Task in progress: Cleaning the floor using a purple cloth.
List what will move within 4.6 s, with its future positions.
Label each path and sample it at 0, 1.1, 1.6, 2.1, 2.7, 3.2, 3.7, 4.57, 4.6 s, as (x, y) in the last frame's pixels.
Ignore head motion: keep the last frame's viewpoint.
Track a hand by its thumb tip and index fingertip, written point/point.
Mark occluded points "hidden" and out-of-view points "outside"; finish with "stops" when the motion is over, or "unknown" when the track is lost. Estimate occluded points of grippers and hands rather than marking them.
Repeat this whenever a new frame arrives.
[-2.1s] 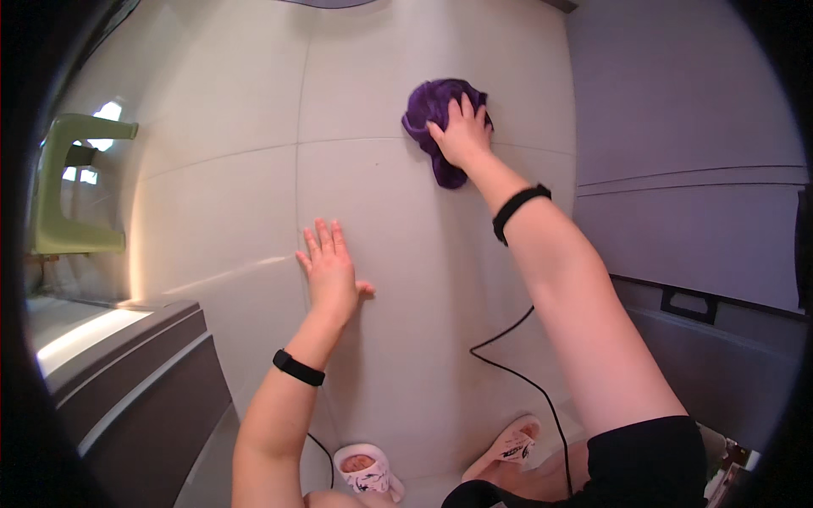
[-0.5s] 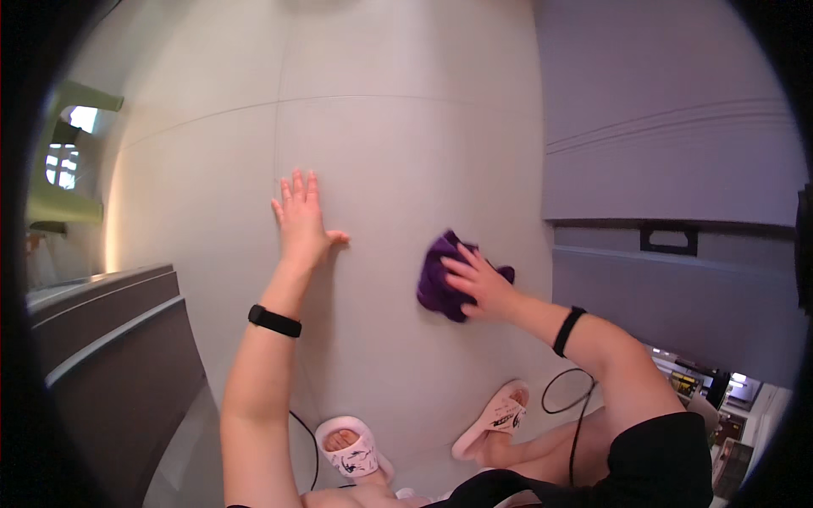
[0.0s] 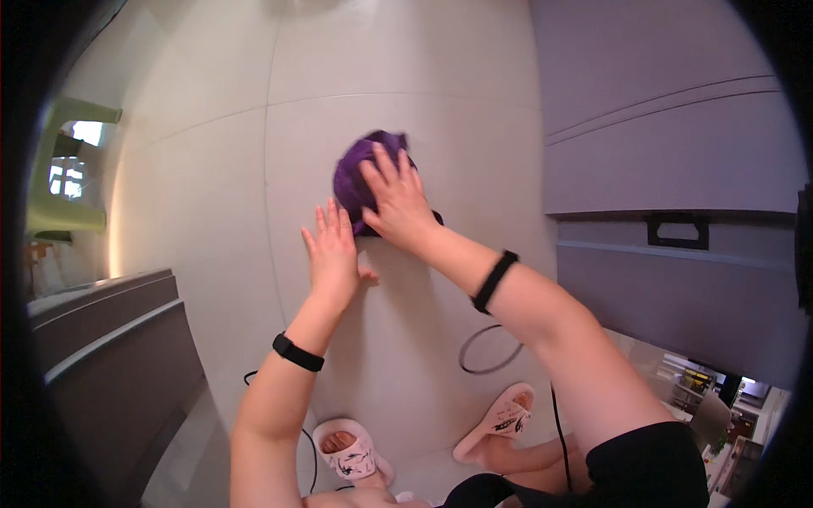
purple cloth: (375, 180) (521, 284) (476, 219) (393, 211) (429, 210) (300, 174) (486, 321) (475, 287) (486, 297)
left hand: (369, 281)/(339, 205) (368, 280)/(345, 217) (377, 313)/(362, 257) (355, 312)/(339, 261) unknown
right hand: (369, 208)/(371, 159) (512, 293)/(533, 270) (496, 224)/(489, 183) (414, 226)/(377, 215) (446, 218)/(443, 178) (309, 184)/(286, 155) (489, 332)/(468, 335) (482, 290)/(455, 289) (491, 301)/(466, 300)

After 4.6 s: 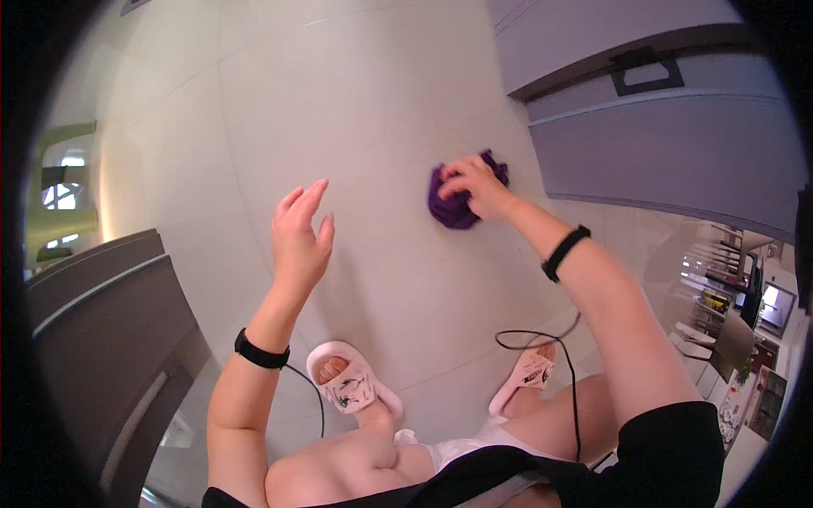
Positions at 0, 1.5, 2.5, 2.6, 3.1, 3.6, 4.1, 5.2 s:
purple cloth: (464, 190) (507, 170) (511, 178) (510, 175) (512, 141) (506, 134) (530, 216) (516, 234)
left hand: (325, 219)/(324, 183) (402, 255)/(412, 223) (484, 206)/(508, 164) (482, 203)/(502, 162) (485, 172)/(494, 129) (481, 145)/(498, 114) (507, 218)/(522, 195) (486, 254)/(493, 236)
right hand: (471, 194)/(442, 196) (517, 184)/(503, 160) (500, 179)/(509, 154) (498, 173)/(507, 150) (499, 152)/(507, 123) (496, 131)/(506, 114) (523, 217)/(530, 195) (516, 253)/(503, 225)

